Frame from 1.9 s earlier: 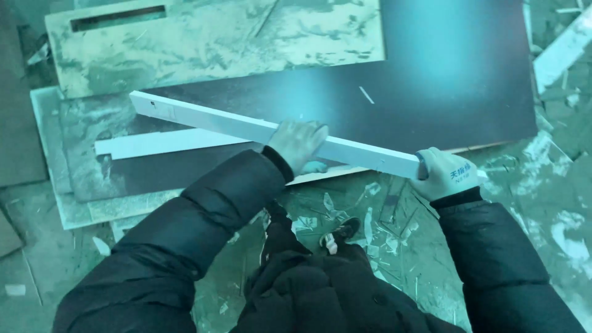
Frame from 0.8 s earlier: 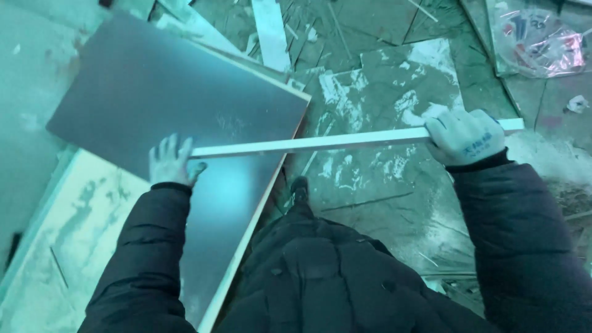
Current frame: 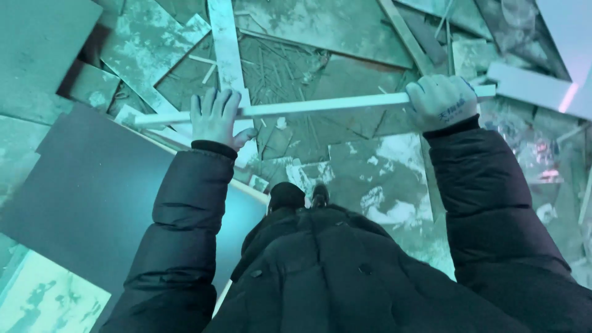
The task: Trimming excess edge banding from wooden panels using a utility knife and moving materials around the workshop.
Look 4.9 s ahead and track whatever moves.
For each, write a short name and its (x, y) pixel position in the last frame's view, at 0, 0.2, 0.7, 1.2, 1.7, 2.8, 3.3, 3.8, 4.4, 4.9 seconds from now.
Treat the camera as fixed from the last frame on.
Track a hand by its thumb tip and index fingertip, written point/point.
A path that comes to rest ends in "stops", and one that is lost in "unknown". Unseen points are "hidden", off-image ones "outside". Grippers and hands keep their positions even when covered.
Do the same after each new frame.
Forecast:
long narrow white wooden panel: (310, 106) (277, 67) outside outside outside outside outside outside outside outside
left hand: (248, 130)/(238, 94) (233, 88)/(226, 77) outside outside outside outside outside outside outside outside
right hand: (398, 94)/(417, 92) (370, 32)/(379, 13) outside outside outside outside outside outside outside outside

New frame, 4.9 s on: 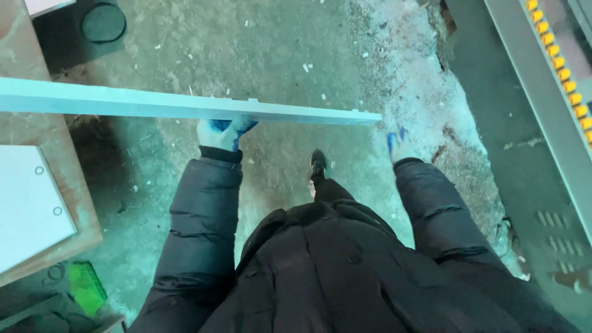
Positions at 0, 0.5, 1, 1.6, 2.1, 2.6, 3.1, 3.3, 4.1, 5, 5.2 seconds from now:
long narrow white wooden panel: (227, 108) outside outside outside outside outside outside outside outside outside outside
left hand: (260, 116)/(237, 99) outside outside outside outside outside outside outside outside outside outside
right hand: (385, 137)/(397, 125) outside outside outside outside outside outside outside outside outside outside

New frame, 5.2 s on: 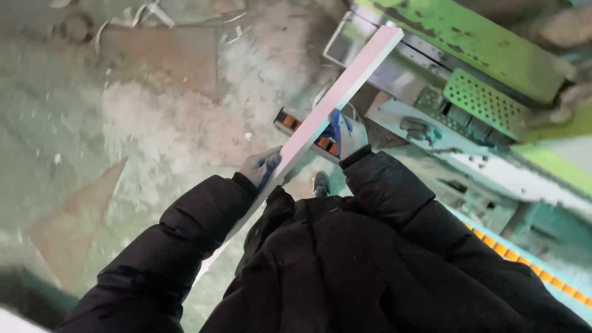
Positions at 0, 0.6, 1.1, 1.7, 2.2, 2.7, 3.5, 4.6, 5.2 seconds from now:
long narrow white wooden panel: (296, 148) (300, 111) (297, 96) (353, 61) (359, 43) (355, 43) (291, 78) (305, 72) (285, 74)
left hand: (279, 154)/(282, 145) (286, 104)/(293, 107) (284, 90)/(292, 101) (299, 100)/(313, 61) (297, 79)/(305, 64) (300, 69)/(308, 49) (259, 93)/(260, 74) (246, 56)/(247, 62) (248, 56)/(242, 62)
right hand: (332, 112)/(327, 117) (362, 87)/(354, 93) (372, 85)/(352, 77) (389, 36)/(393, 45) (378, 18)/(380, 32) (381, 18)/(393, 31) (333, 57)/(350, 65) (359, 77)/(384, 70) (369, 79)/(378, 77)

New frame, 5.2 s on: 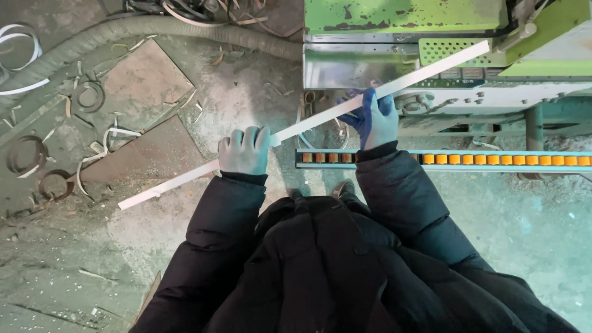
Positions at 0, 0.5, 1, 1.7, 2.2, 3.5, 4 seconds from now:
long narrow white wooden panel: (301, 127) (311, 136) (334, 138) (358, 132) (313, 134) (406, 147) (397, 124)
left hand: (264, 130)/(262, 138) (284, 148)/(289, 131) (309, 148)/(322, 125) (352, 141)/(351, 128) (305, 139)/(308, 127) (233, 97)/(232, 77) (305, 123)/(300, 92)
right hand: (372, 92)/(375, 87) (401, 121)/(408, 124) (477, 113)/(472, 117) (384, 117)/(391, 122) (513, 118)/(498, 122) (400, 142)/(400, 135) (407, 127)/(411, 115)

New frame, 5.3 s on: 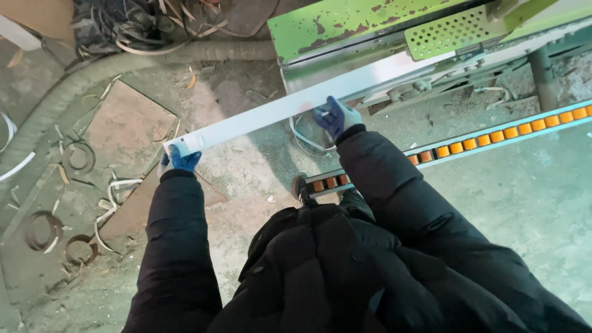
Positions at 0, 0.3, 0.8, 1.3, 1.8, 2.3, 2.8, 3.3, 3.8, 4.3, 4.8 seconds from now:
long narrow white wooden panel: (305, 100) (297, 86) (293, 77) (314, 67) (328, 61) (343, 58) (379, 38) (361, 41) hidden hidden hidden
left hand: (171, 140)/(164, 149) (163, 133)/(158, 139) (178, 125)/(157, 122) (201, 114)/(194, 108) (212, 106)/(214, 104) (230, 105)/(228, 106) (285, 81)/(270, 83) (311, 123)/(298, 124) (350, 147)/(340, 143) (453, 184)/(460, 166) (541, 167)/(544, 156)
right hand: (327, 94)/(329, 99) (350, 93)/(357, 87) (335, 72)/(358, 64) (352, 55)/(388, 52) (369, 46)/(407, 49) (380, 41)/(403, 48) (338, 117)/(350, 96) (389, 131)/(393, 120) (456, 156)/(456, 151) (528, 192)/(528, 185) outside

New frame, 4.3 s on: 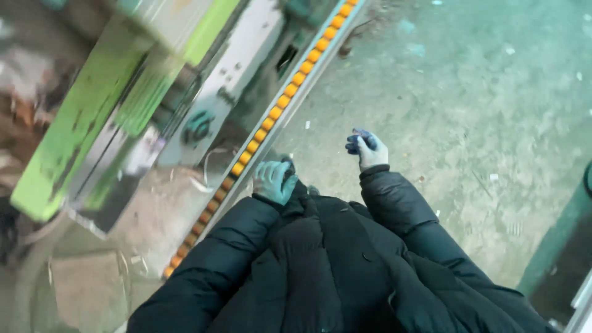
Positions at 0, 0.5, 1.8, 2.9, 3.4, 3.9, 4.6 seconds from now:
left hand: (296, 177)/(289, 160) (363, 101)/(362, 88) outside outside outside outside outside
right hand: (358, 134)/(356, 128) (448, 101)/(448, 95) outside outside outside outside outside

